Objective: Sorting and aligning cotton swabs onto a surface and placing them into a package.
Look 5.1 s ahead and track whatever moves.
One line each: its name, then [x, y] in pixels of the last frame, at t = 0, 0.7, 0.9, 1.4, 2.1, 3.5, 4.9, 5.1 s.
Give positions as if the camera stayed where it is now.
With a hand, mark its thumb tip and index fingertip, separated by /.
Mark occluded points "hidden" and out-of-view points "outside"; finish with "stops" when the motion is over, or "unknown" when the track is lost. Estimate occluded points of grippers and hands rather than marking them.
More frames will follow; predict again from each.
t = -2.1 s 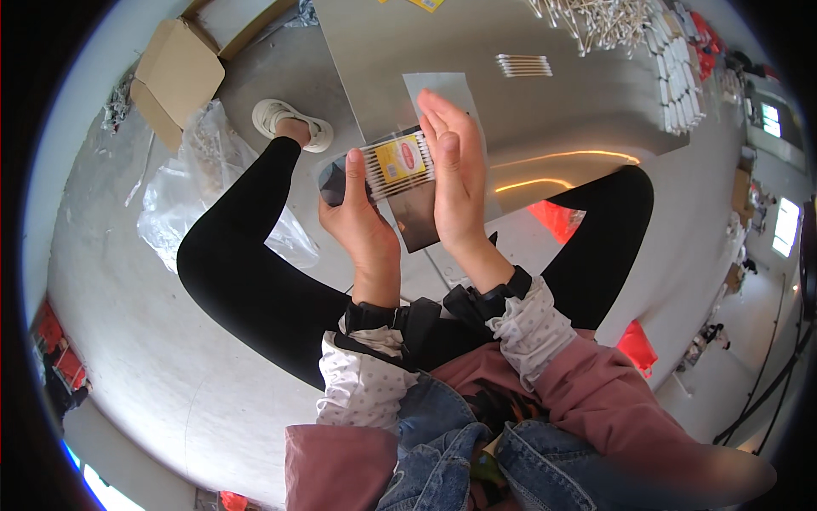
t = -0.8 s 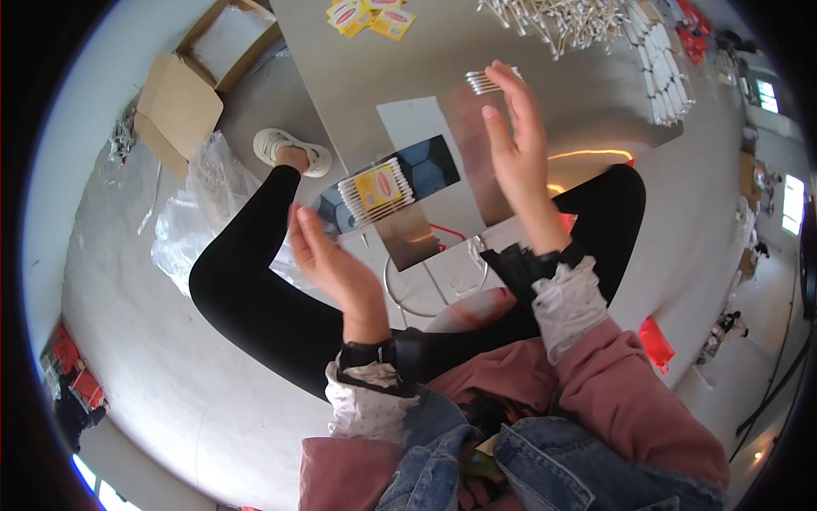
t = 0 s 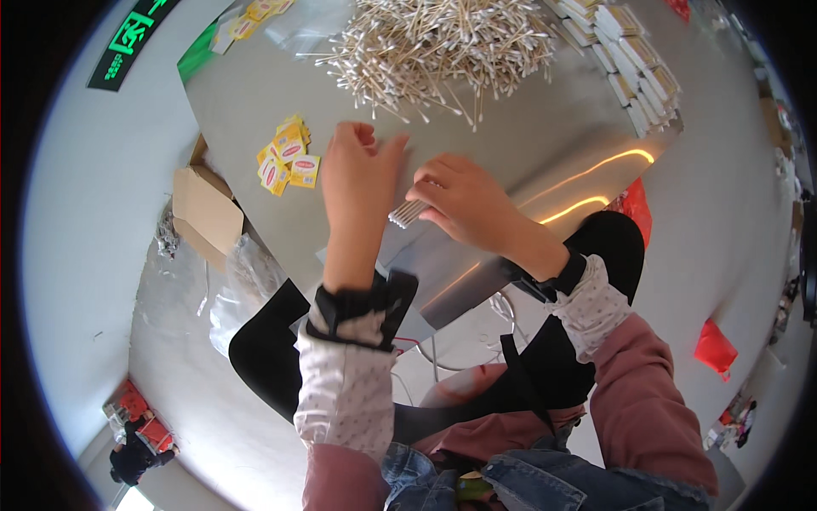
small row of cotton swabs: [411, 211] [444, 226] hidden hidden hidden hidden hidden hidden
bunch of cotton swabs: hidden [399, 164] [416, 213] [420, 221] [423, 222] [440, 233] [415, 219] [418, 214]
left hand: [401, 138]/[368, 136] [408, 192]/[400, 190] [410, 239]/[409, 230] [364, 202]/[375, 174] [398, 228]/[397, 220] [486, 257]/[413, 214] [362, 252]/[334, 221] [360, 249]/[334, 218]
right hand: [421, 208]/[425, 197] [453, 225]/[453, 220] [441, 236]/[437, 230] [430, 180]/[411, 173] [450, 156]/[446, 153] [456, 180]/[449, 179] [451, 232]/[455, 229] [458, 238]/[461, 234]

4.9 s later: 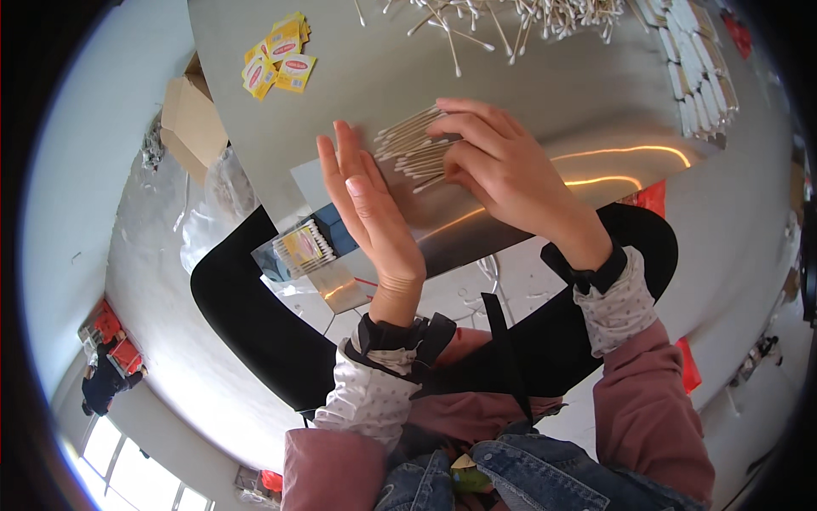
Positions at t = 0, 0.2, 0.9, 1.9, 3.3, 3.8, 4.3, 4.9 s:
bunch of cotton swabs: [419, 147] [423, 141] [435, 132] [428, 142] [429, 157] stops
left hand: [344, 175]/[319, 134] [342, 170]/[320, 130] [349, 149]/[332, 109] [326, 137]/[334, 90] [414, 172]/[412, 167] [410, 173]/[402, 167] [409, 185]/[400, 178] [406, 171]/[396, 171]
right hand: [459, 172]/[465, 169] [466, 180]/[471, 175] [501, 72]/[465, 51] [434, 92]/[427, 72] [446, 157]/[450, 126] [446, 154]/[447, 124] [467, 141]/[464, 113] [486, 172]/[491, 165]

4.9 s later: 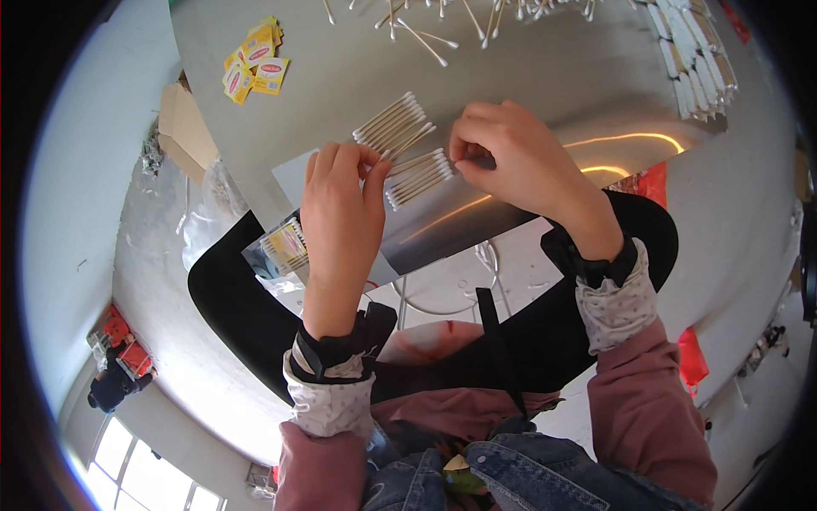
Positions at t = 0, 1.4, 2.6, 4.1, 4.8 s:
left hand: [383, 165]/[372, 165] [453, 202]/[444, 203] [321, 238]/[297, 215] [461, 192]/[379, 118] unknown
right hand: [464, 161]/[468, 154] [459, 154]/[475, 135] [411, 188]/[416, 93] [467, 158]/[462, 167] [462, 153]/[454, 162]

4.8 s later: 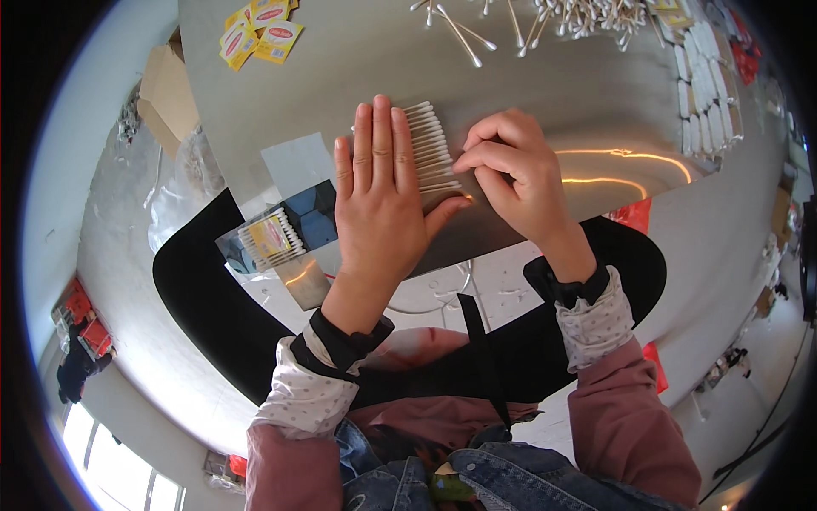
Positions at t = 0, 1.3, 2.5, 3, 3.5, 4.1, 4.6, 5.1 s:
bunch of cotton swabs: hidden hidden [422, 163] [419, 164] [417, 174] [367, 195] [337, 208] [333, 204]
few spare cotton swabs: hidden [420, 125] [416, 115] [409, 92] stops
right hand: [475, 160]/[467, 168] [469, 135]/[456, 141] [444, 112]/[443, 113] [441, 88]/[451, 84] [440, 94]/[435, 70] [370, 150]/[345, 102] [337, 154]/[320, 112] [331, 165]/[314, 119]

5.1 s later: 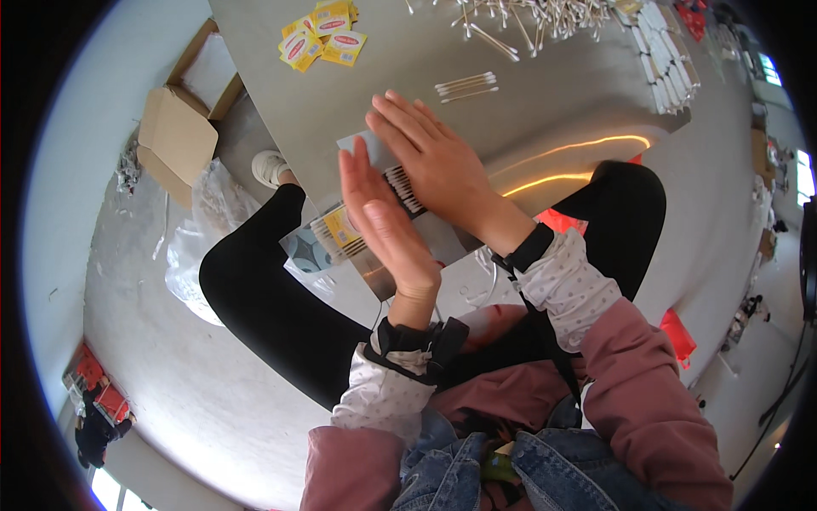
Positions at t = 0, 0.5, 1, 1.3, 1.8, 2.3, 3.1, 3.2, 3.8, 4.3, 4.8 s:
clear swab packet with yellow label: [338, 231] [338, 231] [338, 231] [338, 231] [338, 231] [338, 231] [338, 231] [338, 231] [356, 215] [362, 216] [364, 216]
bunch of cotton swabs: [407, 187] [408, 184] [407, 184] [407, 184] [406, 184] [407, 184] [406, 184] [407, 184] [391, 198] [388, 201] [380, 208]
left hand: [360, 198]/[344, 148] [447, 261]/[420, 224] [437, 249]/[409, 209] [434, 243]/[406, 206] [430, 234]/[400, 198] [429, 229]/[396, 189] [431, 225]/[385, 185] [431, 226]/[384, 186] [307, 191]/[320, 209] [310, 188]/[328, 200] [311, 188]/[325, 204]

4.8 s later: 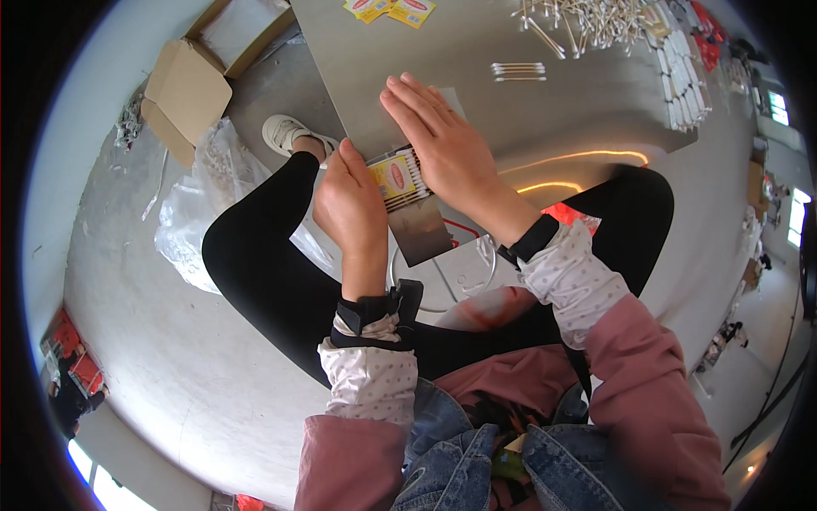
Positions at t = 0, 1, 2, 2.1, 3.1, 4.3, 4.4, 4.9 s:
left hand: [348, 141]/[355, 163] [397, 210]/[374, 146] [348, 216]/[355, 225] [350, 216]/[356, 225] [353, 218]/[363, 225] [355, 217]/[362, 223] [355, 217]/[362, 224] [378, 215]/[376, 219]
right hand: [410, 133]/[390, 95] [461, 126]/[430, 91] [443, 137]/[415, 97] [442, 137]/[413, 98] [427, 190]/[427, 172] [445, 189]/[445, 177] stops

